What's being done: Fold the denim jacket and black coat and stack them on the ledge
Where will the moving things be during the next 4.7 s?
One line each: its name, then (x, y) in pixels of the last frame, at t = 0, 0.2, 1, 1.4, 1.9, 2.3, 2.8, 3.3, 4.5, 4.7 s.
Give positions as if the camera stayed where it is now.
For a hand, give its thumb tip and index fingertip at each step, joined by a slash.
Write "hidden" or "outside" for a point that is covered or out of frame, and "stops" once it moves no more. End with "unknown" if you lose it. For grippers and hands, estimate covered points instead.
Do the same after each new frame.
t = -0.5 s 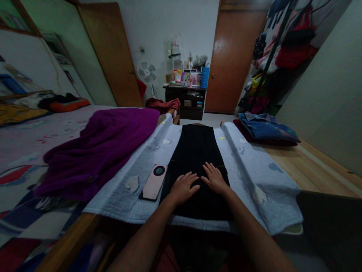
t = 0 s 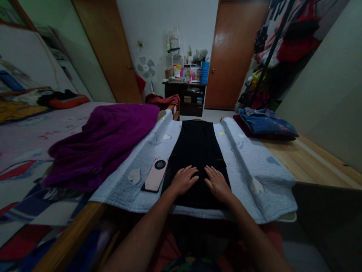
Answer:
left hand: (198, 177)/(199, 171) (198, 177)/(198, 171) (197, 181)/(197, 177) (194, 190)/(193, 179) (188, 206)/(193, 187) (185, 206)/(193, 188) (186, 200)/(193, 188) (187, 192)/(192, 186) (183, 187)/(190, 184) unknown
right hand: (206, 180)/(204, 169) (206, 185)/(203, 173) (206, 184)/(197, 174) (202, 186)/(195, 177) (201, 194)/(194, 179) (200, 209)/(195, 180) (199, 210)/(195, 180) (199, 200)/(195, 179) (201, 187)/(193, 178) (202, 184)/(193, 177)

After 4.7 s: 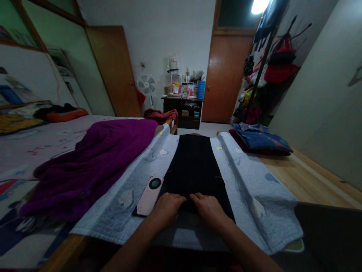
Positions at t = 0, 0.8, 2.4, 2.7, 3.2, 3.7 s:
black coat with brown collar: (195, 172) (193, 174) (203, 149) (200, 145) (199, 144) (197, 147)
right hand: (200, 207)/(190, 199) (213, 191)/(199, 185) (210, 139)/(204, 138) (204, 128)/(199, 127) (199, 126)/(196, 125) (197, 132)/(196, 131)

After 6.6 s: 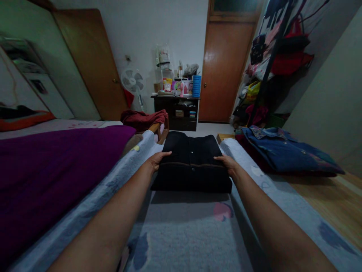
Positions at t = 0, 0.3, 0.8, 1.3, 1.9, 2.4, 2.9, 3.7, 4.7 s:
black coat with brown collar: (192, 161) (196, 175) outside outside outside outside outside outside outside
right hand: (213, 159)/(212, 155) (226, 170)/(223, 161) (262, 270)/(248, 235) (238, 247)/(235, 220) (200, 231)/(199, 208) (200, 229)/(201, 206) (198, 226)/(196, 204) (232, 225)/(241, 205) (240, 250)/(237, 243)

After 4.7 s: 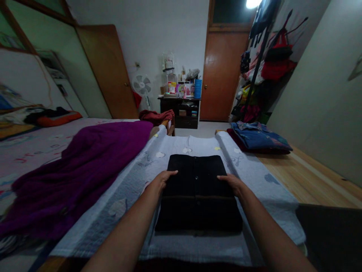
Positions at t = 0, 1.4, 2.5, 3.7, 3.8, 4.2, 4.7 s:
black coat with brown collar: (198, 192) (203, 170) (199, 189) stops
left hand: (180, 172)/(178, 173) (174, 163)/(175, 160) (187, 202)/(188, 185) (196, 199)/(195, 186) (195, 198)/(194, 186) (197, 172)/(196, 163) (198, 177)/(196, 166)
right hand: (217, 178)/(216, 177) (229, 161)/(223, 160) (203, 194)/(204, 182) (204, 189)/(203, 178) (204, 190)/(203, 179) (202, 166)/(201, 158) (200, 172)/(202, 162)

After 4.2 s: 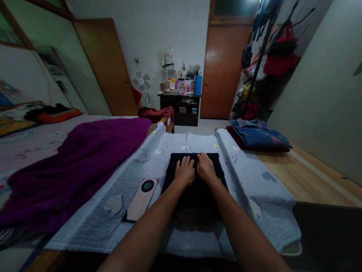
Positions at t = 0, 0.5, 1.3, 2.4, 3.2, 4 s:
right hand: (199, 164)/(198, 155) (197, 169)/(199, 160) (216, 156)/(215, 157) (217, 157)/(221, 151) (198, 164)/(202, 156) (198, 164)/(202, 156)

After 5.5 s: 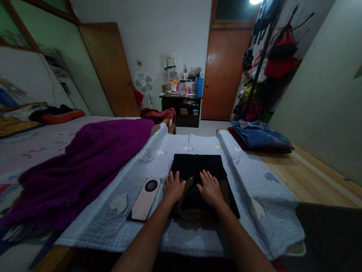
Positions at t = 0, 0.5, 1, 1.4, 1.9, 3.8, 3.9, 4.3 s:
black coat with brown collar: (199, 186) (199, 186) (199, 186) (198, 186) (199, 187) (193, 192) stops
left hand: (184, 181)/(177, 172) (194, 192)/(195, 182) (195, 193)/(194, 183) (174, 183)/(170, 176) (179, 180)/(177, 177) (168, 188)/(158, 174) (168, 197)/(158, 184) (170, 200)/(172, 195)
right hand: (199, 185)/(200, 173) (202, 188)/(201, 178) (202, 190)/(201, 181) (224, 183)/(225, 176) unknown

